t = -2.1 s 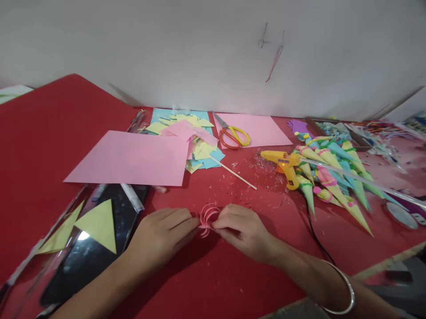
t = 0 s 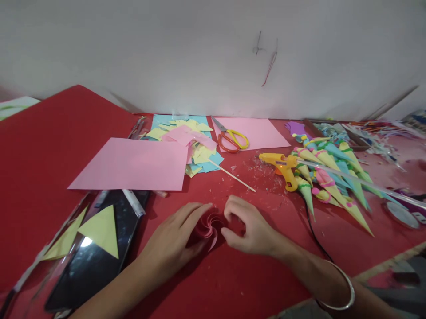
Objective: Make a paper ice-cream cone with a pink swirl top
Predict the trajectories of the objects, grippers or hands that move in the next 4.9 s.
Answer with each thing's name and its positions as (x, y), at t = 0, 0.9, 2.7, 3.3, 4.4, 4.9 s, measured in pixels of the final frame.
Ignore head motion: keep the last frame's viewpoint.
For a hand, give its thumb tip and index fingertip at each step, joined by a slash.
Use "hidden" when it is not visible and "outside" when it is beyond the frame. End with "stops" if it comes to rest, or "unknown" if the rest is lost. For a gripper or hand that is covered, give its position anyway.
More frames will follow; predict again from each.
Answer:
pink paper swirl: (210, 230) (207, 239) (213, 219) (212, 221) hidden (213, 234)
yellow paper cone: (102, 229) (102, 229) (109, 220) (131, 209) (210, 237) (169, 210)
left hand: (205, 235)/(212, 209) (205, 246)/(217, 206) (100, 228)/(107, 219) (126, 218)/(148, 203) (195, 223)/(202, 233) (175, 212)/(174, 216)
right hand: (222, 234)/(225, 228) (209, 253)/(201, 224) (216, 229)/(211, 211) (214, 232)/(211, 210) (197, 268)/(186, 241) (283, 184)/(286, 177)

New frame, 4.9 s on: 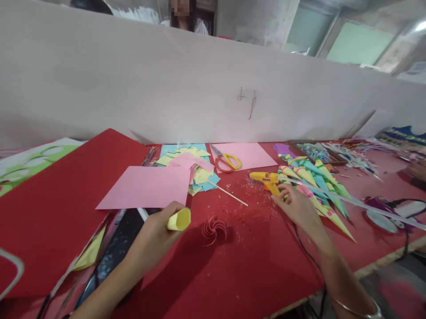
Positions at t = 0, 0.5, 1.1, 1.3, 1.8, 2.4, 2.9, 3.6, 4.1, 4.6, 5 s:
yellow paper cone: (179, 221) (179, 221) (179, 222) (181, 224) (181, 234) (181, 234) (186, 229) (190, 228) (193, 227) (189, 223) (188, 220)
yellow hot glue gun: (268, 180) (272, 171) (232, 200) (225, 209) (220, 216) (225, 210) (229, 205) stops
left hand: (183, 221)/(182, 225) (181, 220)/(187, 220) (189, 218)/(187, 224) (190, 221)/(187, 228) (188, 228)/(179, 241) (189, 229)/(177, 243) (192, 231)/(189, 230) (197, 235)/(191, 236) (196, 237)/(200, 233) (190, 227)/(193, 234) (186, 220)/(193, 217)
right hand: (271, 198)/(274, 192) (274, 182)/(274, 174) (227, 219)/(238, 217) (221, 225)/(229, 218) (226, 227)/(228, 222) (239, 219)/(233, 215) (239, 214)/(236, 208) (229, 217)/(233, 209) (231, 214)/(234, 209) (228, 218)/(232, 214) (225, 220)/(233, 214)

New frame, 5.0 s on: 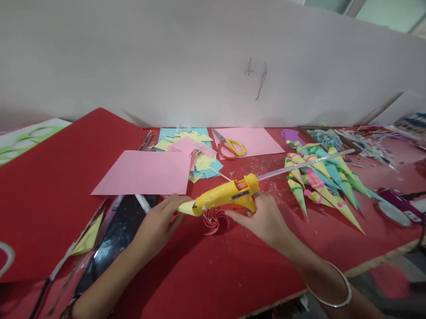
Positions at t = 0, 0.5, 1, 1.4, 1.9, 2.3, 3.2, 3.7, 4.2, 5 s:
yellow paper cone: (188, 208) (189, 202) (186, 202) (186, 201) (189, 202) (188, 201) (181, 199) stops
yellow hot glue gun: (230, 193) (232, 192) (234, 192) (236, 190) (238, 189) (257, 169) (270, 169) stops
left hand: (185, 209)/(193, 205) (184, 205)/(186, 199) (181, 205)/(180, 200) (179, 205)/(180, 201) (182, 209)/(183, 203) stops
right hand: (227, 210)/(235, 203) (230, 208)/(238, 207) (243, 206)/(244, 209) (249, 203)/(248, 205) (248, 199)/(245, 196) (255, 179)/(260, 176) (275, 190)/(278, 190) (219, 220)/(214, 220) (216, 220)/(213, 223) (220, 215)/(217, 218)

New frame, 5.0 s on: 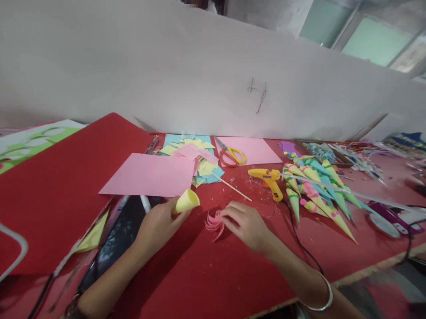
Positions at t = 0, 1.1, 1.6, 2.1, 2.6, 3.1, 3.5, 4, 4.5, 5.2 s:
pink paper swirl: (215, 224) (224, 229) (219, 242) (216, 238) (209, 232) (208, 231) (210, 235) (212, 235) (212, 240) (216, 242)
yellow paper cone: (186, 202) (198, 214) stops
left hand: (189, 208)/(185, 208) (205, 243)/(207, 189) (227, 260)/(231, 208) (221, 245)/(231, 219) (213, 234)/(223, 222) (208, 232)/(214, 225) (208, 234)/(216, 228) (204, 239)/(218, 213) (206, 247)/(219, 205) (206, 246)/(223, 207)
right hand: (222, 218)/(219, 221) (238, 211)/(237, 216) (231, 226)/(227, 231) (230, 226)/(227, 228) (222, 248)/(219, 211) (213, 255)/(215, 217) (210, 254)/(211, 223) (211, 248)/(209, 223) (211, 252)/(204, 235) (213, 251)/(208, 241)

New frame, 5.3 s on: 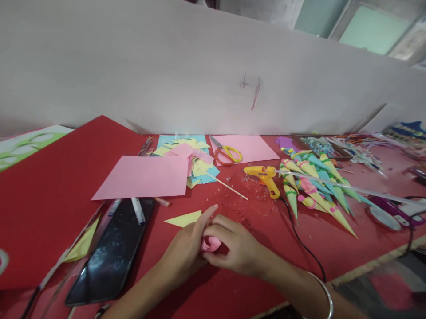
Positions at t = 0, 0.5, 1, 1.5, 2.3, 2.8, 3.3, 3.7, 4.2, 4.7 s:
pink paper swirl: (211, 244) (215, 232) (220, 213) (217, 216) (214, 217) (211, 224) (210, 220) (212, 220) (211, 221) (215, 220)
yellow paper cone: (186, 220) (186, 220) (192, 225) (192, 217) (186, 210) (191, 210) (190, 211) (189, 212) (189, 212) (184, 210)
left hand: (200, 250)/(215, 208) (210, 243)/(214, 205) (190, 236)/(199, 218) (191, 221)/(191, 225) (200, 222)/(193, 195) (206, 220)/(196, 196) (206, 219)/(197, 198) (207, 222)/(194, 199) (208, 225)/(196, 199) (201, 221)/(192, 201)
right hand: (206, 254)/(202, 246) (210, 241)/(207, 233) (219, 223)/(218, 210) (218, 225)/(216, 213) (217, 228)/(209, 217) (213, 234)/(204, 223) (214, 230)/(203, 220) (211, 231)/(205, 217) (210, 235)/(205, 219) (215, 230)/(209, 219)

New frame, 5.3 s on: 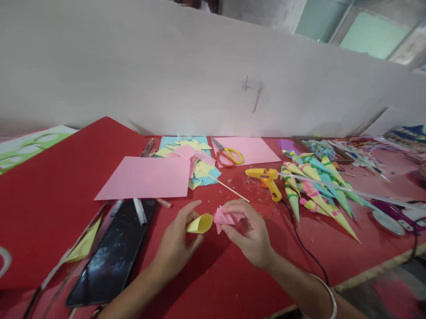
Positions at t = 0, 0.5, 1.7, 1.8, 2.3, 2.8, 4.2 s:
pink paper swirl: (224, 219) (221, 219) (215, 227) (215, 228) (215, 228) (215, 226) (220, 226)
yellow paper cone: (200, 224) (203, 228) (201, 236) (201, 238) (202, 236) (202, 230) (205, 227)
left hand: (197, 228)/(201, 204) (202, 232)/(207, 207) (215, 247)/(206, 241) (214, 250)/(208, 241) (211, 249)/(207, 242) (211, 243)/(207, 237) (204, 228)/(208, 206)
right hand: (225, 225)/(223, 214) (221, 228)/(221, 215) (219, 235)/(217, 227) (219, 235)/(216, 227) (218, 237)/(214, 229) (217, 236)/(214, 228) (219, 229)/(212, 224)

